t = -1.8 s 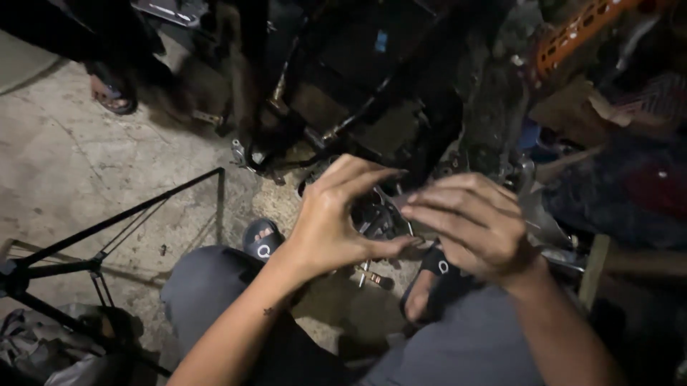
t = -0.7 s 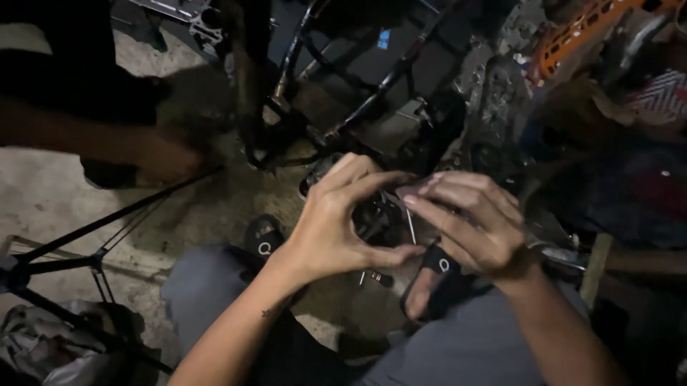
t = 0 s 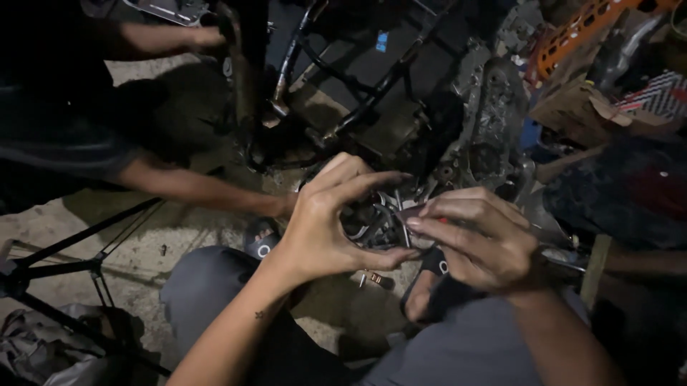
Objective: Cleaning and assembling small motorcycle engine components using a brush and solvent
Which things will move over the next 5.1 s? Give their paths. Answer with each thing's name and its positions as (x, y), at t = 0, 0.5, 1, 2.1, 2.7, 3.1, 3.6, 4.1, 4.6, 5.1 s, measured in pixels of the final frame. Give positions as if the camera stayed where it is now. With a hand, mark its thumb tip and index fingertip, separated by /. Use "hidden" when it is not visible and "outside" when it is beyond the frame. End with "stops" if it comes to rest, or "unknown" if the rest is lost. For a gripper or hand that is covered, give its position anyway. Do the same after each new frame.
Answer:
small folded piece of sandpaper: (412, 212) (409, 214) (425, 221) (410, 200) (407, 209) (438, 200) (415, 187) (414, 193) (431, 191) (417, 201)
right hand: (419, 223)/(411, 213) (421, 220)/(410, 210) (434, 217)/(428, 209) (431, 227)/(410, 207) (437, 252)/(407, 217) (450, 210)/(454, 195) (431, 201)/(418, 192) (433, 217)/(416, 199) (448, 195)/(436, 188) (426, 209)/(426, 200)

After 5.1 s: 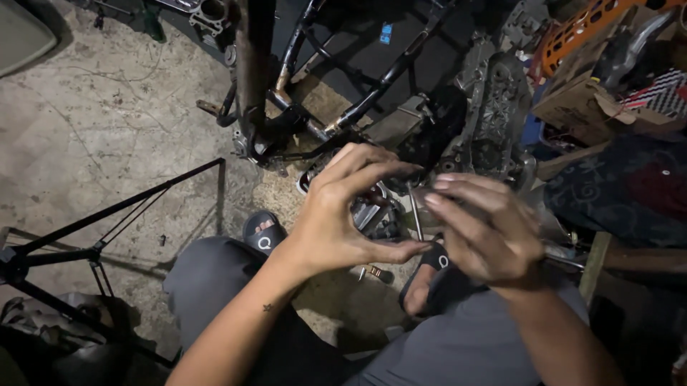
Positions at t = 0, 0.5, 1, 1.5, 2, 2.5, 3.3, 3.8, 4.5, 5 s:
metal engine valve: (414, 208) (420, 209) (423, 206) (431, 218) (429, 220) (430, 219) (428, 209) (431, 218) (425, 209) (428, 198)
small folded piece of sandpaper: (427, 195) (447, 197) (454, 197) (456, 196) (437, 195) (438, 198) (441, 201) (434, 192) (443, 188) (467, 222)
left hand: (419, 248)/(411, 167) (425, 250)/(419, 168) (431, 251)/(420, 168) (434, 259)/(429, 177) (428, 262)/(424, 179) (430, 262)/(427, 178) (429, 253)/(425, 166) (429, 259)/(426, 172) (424, 254)/(418, 166) (428, 244)/(420, 161)
right hand: (436, 204)/(437, 195) (455, 208)/(453, 195) (461, 212)/(466, 198) (469, 203)/(473, 198) (444, 206)/(443, 208) (444, 239)/(442, 209) (443, 223)/(445, 201) (449, 239)/(446, 205) (460, 192)/(458, 187) (438, 223)/(429, 223)

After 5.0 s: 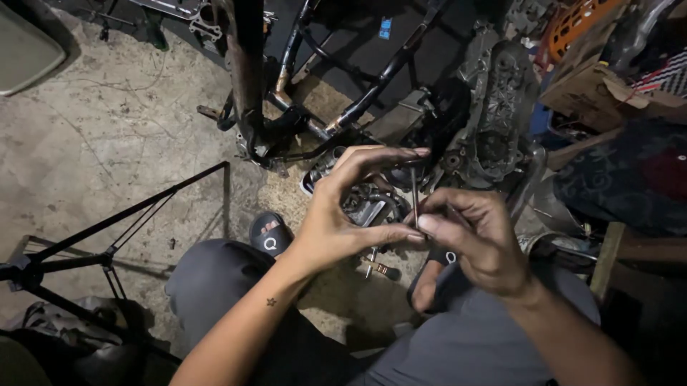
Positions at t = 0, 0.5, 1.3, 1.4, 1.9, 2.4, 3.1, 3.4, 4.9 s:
metal engine valve: (414, 193) (417, 186) (404, 190) (404, 190) (406, 191) (410, 189) (414, 189) (395, 178) (408, 183)
small folded piece of sandpaper: (457, 216) (463, 212) (451, 214) (450, 215) (452, 214) (455, 212) (454, 212) (462, 190) (445, 169)
left hand: (414, 240)/(403, 156) (404, 194)/(416, 179) (399, 187)/(405, 183) (398, 186)/(403, 183) (402, 190)/(406, 186) (405, 195)/(408, 187) (408, 194)/(411, 180) (390, 175)/(389, 162) (406, 200)/(409, 167)
right hand: (427, 218)/(419, 218) (417, 214)/(419, 215) (402, 220)/(410, 223) (401, 221)/(408, 223) (401, 217)/(409, 215) (403, 216)/(414, 211) (401, 213)/(411, 208) (464, 182)/(433, 176) (450, 178)/(473, 161)

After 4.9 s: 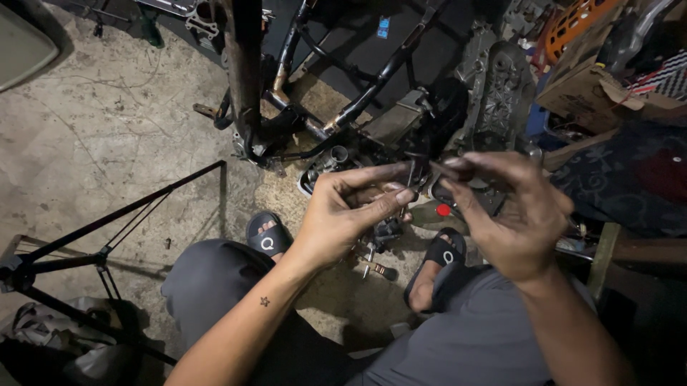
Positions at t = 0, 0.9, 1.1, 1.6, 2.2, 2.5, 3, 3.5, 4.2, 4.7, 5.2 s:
small folded piece of sandpaper: (447, 170) (415, 182) (414, 176) (416, 182) (434, 183) (423, 176) (422, 177) (423, 176) (422, 176) (425, 179) (421, 189)
right hand: (451, 180)/(474, 162) (428, 192)/(419, 185) (429, 192)/(419, 183) (433, 194)/(423, 186) (432, 196)/(437, 189) (429, 192)/(427, 187) (431, 196)/(426, 188) (437, 195)/(426, 185) (436, 192)/(426, 184) (440, 194)/(425, 186) (444, 196)/(425, 187)

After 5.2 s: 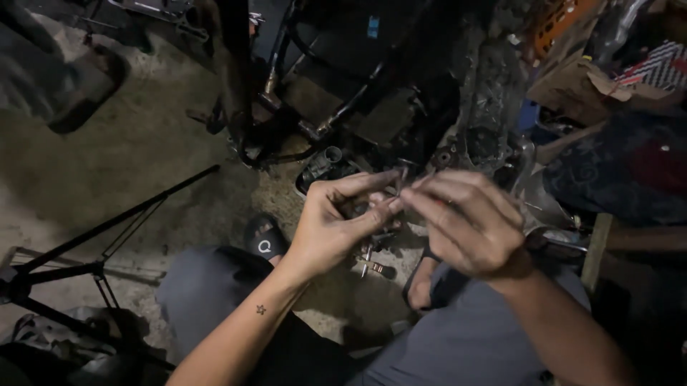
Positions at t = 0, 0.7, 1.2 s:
right hand: (432, 193)/(413, 185) (429, 194)/(413, 187) (420, 199)/(404, 190)

